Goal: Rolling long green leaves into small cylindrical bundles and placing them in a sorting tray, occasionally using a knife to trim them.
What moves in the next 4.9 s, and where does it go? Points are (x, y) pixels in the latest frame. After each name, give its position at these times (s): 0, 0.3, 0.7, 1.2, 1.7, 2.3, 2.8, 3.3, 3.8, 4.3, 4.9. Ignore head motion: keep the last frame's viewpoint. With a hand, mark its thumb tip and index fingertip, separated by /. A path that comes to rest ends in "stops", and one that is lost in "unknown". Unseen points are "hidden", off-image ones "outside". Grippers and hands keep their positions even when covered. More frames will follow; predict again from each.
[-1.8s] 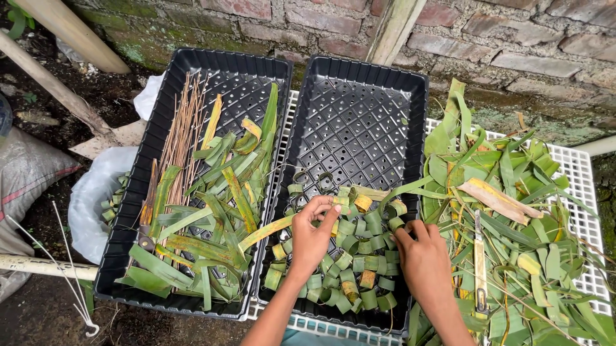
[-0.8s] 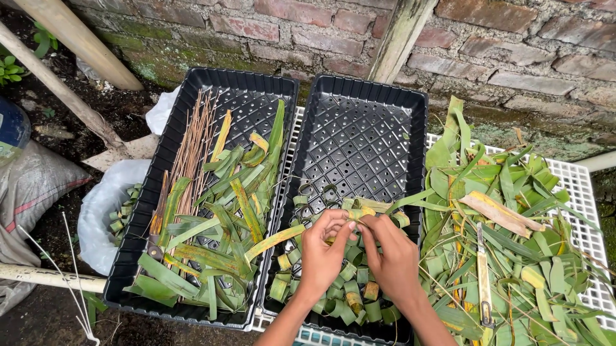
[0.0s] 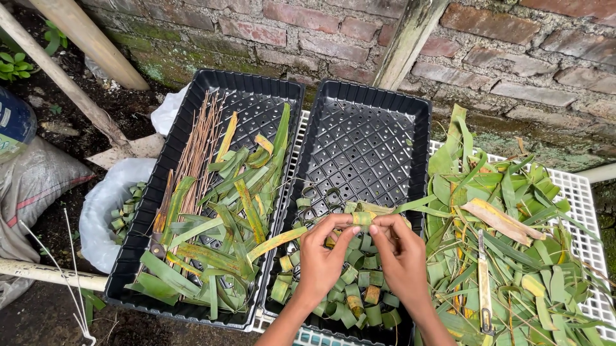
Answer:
small yellow-green leaf roll: (362, 219) (355, 217) (355, 220) (354, 226) (357, 232) (359, 237) (359, 235) (364, 230) (356, 230) (358, 234) (354, 225)
left hand: (355, 230)/(355, 221) (353, 230)/(351, 221) (353, 232)/(351, 223) (351, 242)/(349, 233) (347, 239)/(350, 230) (350, 233)/(358, 233) (352, 244)/(357, 241) (366, 248)/(368, 246) (356, 240)/(359, 240) (363, 252)/(364, 243) (350, 234)/(350, 220)
right hand: (373, 232)/(370, 229) (372, 239)/(368, 231) (370, 241)/(366, 228) (366, 249)/(361, 235) (370, 248)/(367, 244) (373, 252)/(369, 249) (369, 249)/(366, 246) (373, 250)/(375, 248) (367, 271)/(368, 274) (364, 334)/(364, 334) (384, 239)/(380, 230)

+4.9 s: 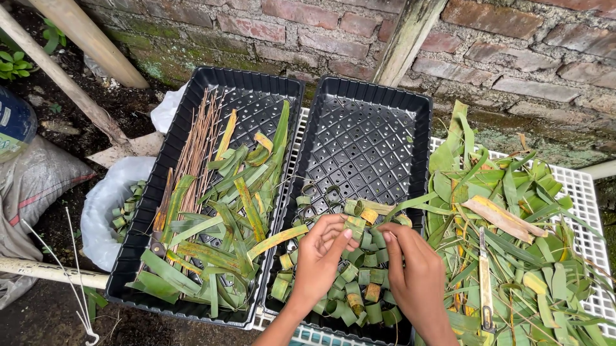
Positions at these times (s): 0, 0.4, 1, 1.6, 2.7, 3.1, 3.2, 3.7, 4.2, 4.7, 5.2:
small yellow-green leaf roll: (354, 227) (351, 223) (373, 238) (363, 236) (368, 238) (369, 235) (369, 235) hidden hidden hidden hidden
green leaf strip with brown streaks: (232, 231) (232, 231) (232, 231) (232, 231) (232, 231) (232, 231) (232, 231) (232, 231) (232, 231) (222, 250) (219, 244)
left hand: (350, 236)/(350, 222) (346, 232)/(346, 224) (367, 245)/(367, 237) (356, 241)/(358, 233) (359, 244)/(360, 238) (350, 239)/(351, 234) (344, 237)/(347, 232) (270, 235)/(276, 231) (183, 278)/(186, 264) (185, 272)/(185, 256) (178, 257)/(173, 252)
right hand: (384, 241)/(380, 232) (392, 238)/(395, 236) (381, 246)/(377, 241) (377, 247)/(373, 248) (378, 249)/(378, 251) (379, 242)/(379, 250) (382, 239)/(385, 248) (307, 235)/(315, 241) (212, 263)/(208, 254) (215, 260)/(213, 249) (200, 256)/(206, 253)

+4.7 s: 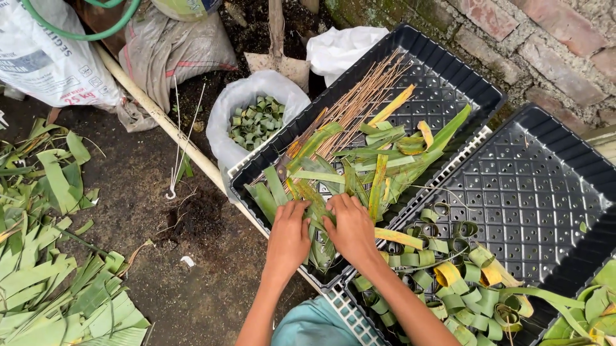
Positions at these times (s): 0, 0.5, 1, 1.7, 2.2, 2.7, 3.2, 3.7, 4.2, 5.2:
green leaf strip with brown streaks: (314, 202) (317, 196) (390, 226) (443, 293) (449, 303) (450, 303) (429, 297) (434, 302) (441, 291) (464, 285)
left hand: (305, 217)/(310, 203) (310, 203)/(308, 196) (392, 254)/(397, 243) (495, 324)/(500, 321) (509, 338)/(517, 332) (507, 341)/(513, 332) (475, 317)/(492, 318) (476, 318)/(493, 311) (479, 317)/(502, 310) (508, 325)/(522, 319)
right hand: (325, 219)/(330, 209) (321, 211)/(329, 212) (427, 236)/(433, 227) (547, 334)/(556, 327) outside/(540, 342) (509, 339)/(527, 325) (485, 340)/(503, 326) outside/(499, 327) (475, 343)/(499, 328) (524, 336)/(516, 327)

